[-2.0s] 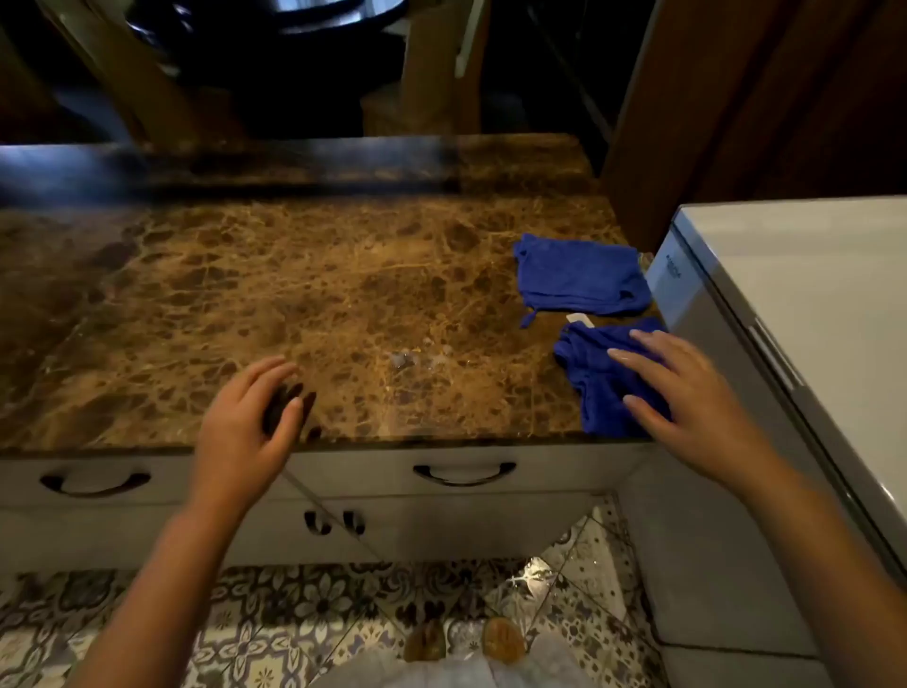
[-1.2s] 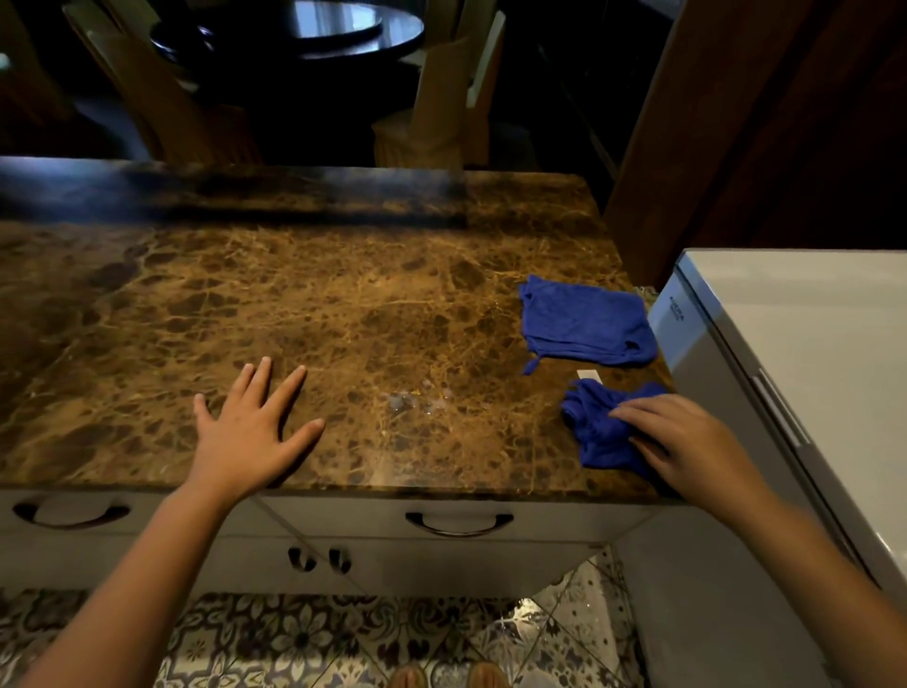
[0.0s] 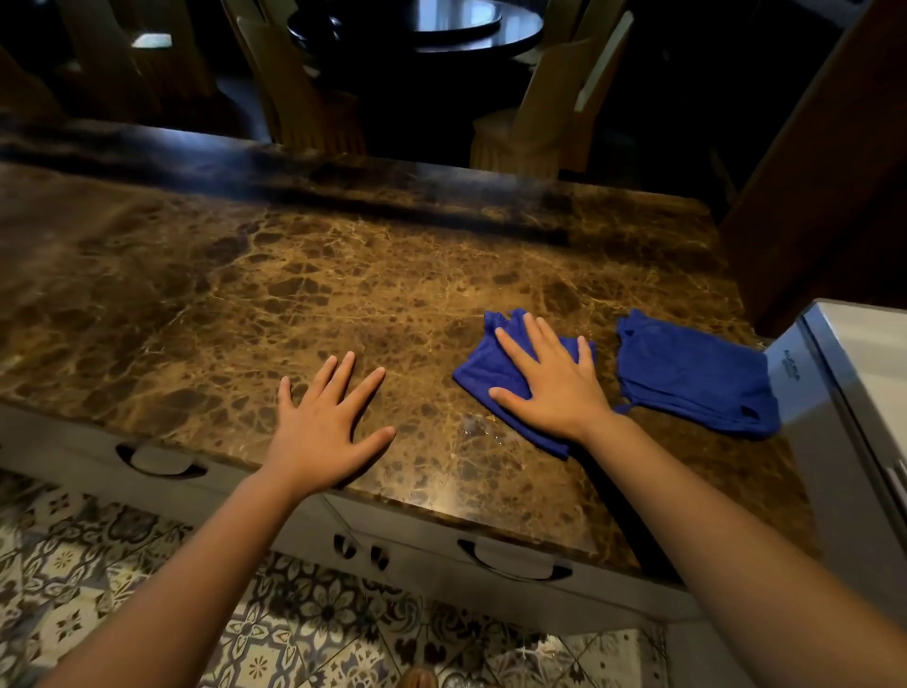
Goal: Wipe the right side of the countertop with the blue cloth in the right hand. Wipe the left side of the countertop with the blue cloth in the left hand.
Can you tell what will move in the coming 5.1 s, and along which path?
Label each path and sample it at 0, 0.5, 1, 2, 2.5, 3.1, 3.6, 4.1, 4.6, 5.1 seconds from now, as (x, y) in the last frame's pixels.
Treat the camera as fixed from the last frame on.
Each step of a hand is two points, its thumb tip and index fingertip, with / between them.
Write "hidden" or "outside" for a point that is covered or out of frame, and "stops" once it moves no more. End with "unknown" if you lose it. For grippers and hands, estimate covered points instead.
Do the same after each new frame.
dark blue cloth with white tag: (520, 380) (523, 500) (457, 433) (727, 489) (745, 514) (756, 519) (765, 527) stops
blue cloth with hanging loop: (694, 374) (694, 374) (694, 374) (694, 374) (694, 374) (694, 374) (686, 371) (694, 379) (474, 324) (386, 358)
left hand: (391, 423)/(382, 363) (390, 424)/(381, 364) (392, 425)/(382, 365) (391, 424)/(381, 365) (391, 425)/(382, 365) (545, 367)/(538, 319) (731, 396)/(723, 353) (702, 380)/(706, 358) (470, 330)/(469, 297) (402, 358)/(395, 339)
right hand: (489, 386)/(499, 325) (506, 488)/(476, 446) (442, 466)/(434, 418) (723, 509)/(715, 469) (739, 555)/(714, 474) (704, 555)/(693, 474) (709, 553)/(698, 469) (699, 553)/(695, 473) (661, 506)/(625, 429) (667, 471)/(645, 416)

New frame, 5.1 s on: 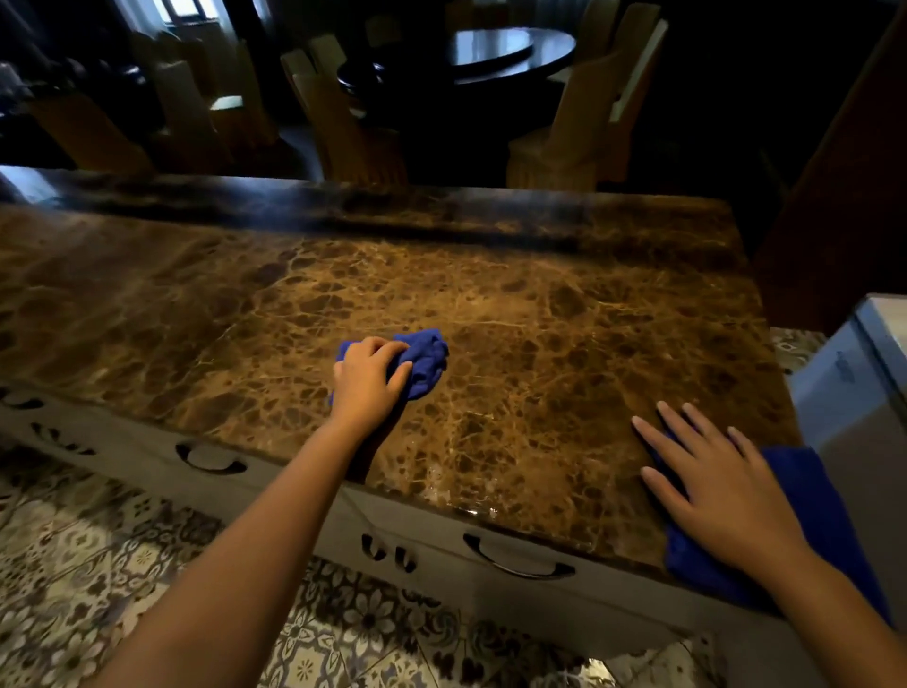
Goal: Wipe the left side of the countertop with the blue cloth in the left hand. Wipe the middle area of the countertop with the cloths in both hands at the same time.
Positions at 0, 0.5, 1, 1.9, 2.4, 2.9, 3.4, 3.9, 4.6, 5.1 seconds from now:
blue cloth with hanging loop: (397, 365) (405, 364) (410, 344) (421, 506) (369, 393) (490, 362) (522, 495) (455, 468) (563, 352) (582, 485)
left hand: (408, 363)/(403, 346) (418, 348)/(432, 316) (449, 352)/(453, 317) (450, 536)/(472, 498) (392, 363)/(389, 336) (533, 379)/(541, 339) (561, 536)/(593, 487) (460, 446)/(481, 415) (609, 371)/(615, 330) (634, 524)/(663, 470)
right hand: (649, 462)/(638, 412) (645, 457)/(635, 413) (642, 460)/(635, 415) (642, 466)/(637, 414) (645, 463)/(640, 412) (649, 460)/(643, 409) (659, 463)/(648, 407) (668, 459)/(658, 399) (692, 481)/(691, 425) (708, 484)/(699, 423)

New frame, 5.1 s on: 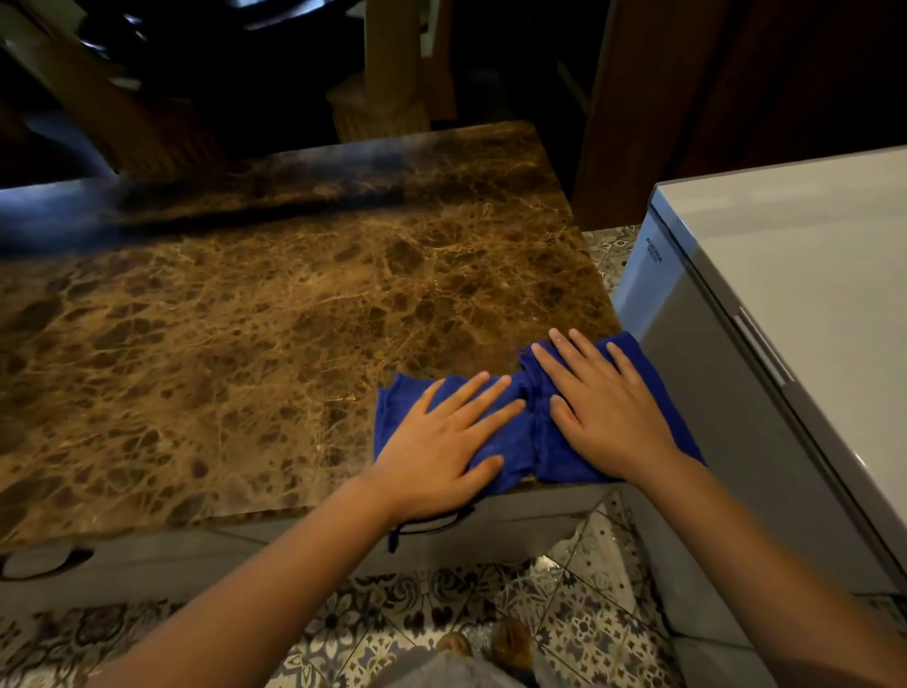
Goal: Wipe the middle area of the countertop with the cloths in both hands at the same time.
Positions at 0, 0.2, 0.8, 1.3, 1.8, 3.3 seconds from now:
blue cloth with hanging loop: (453, 433) (453, 437) (457, 462) (414, 516) (516, 257) (549, 291)
left hand: (503, 451)/(518, 393) (495, 444)/(510, 386) (483, 501)/(509, 454) (417, 524)/(446, 489) (515, 270)/(522, 243) (337, 380)/(332, 358)

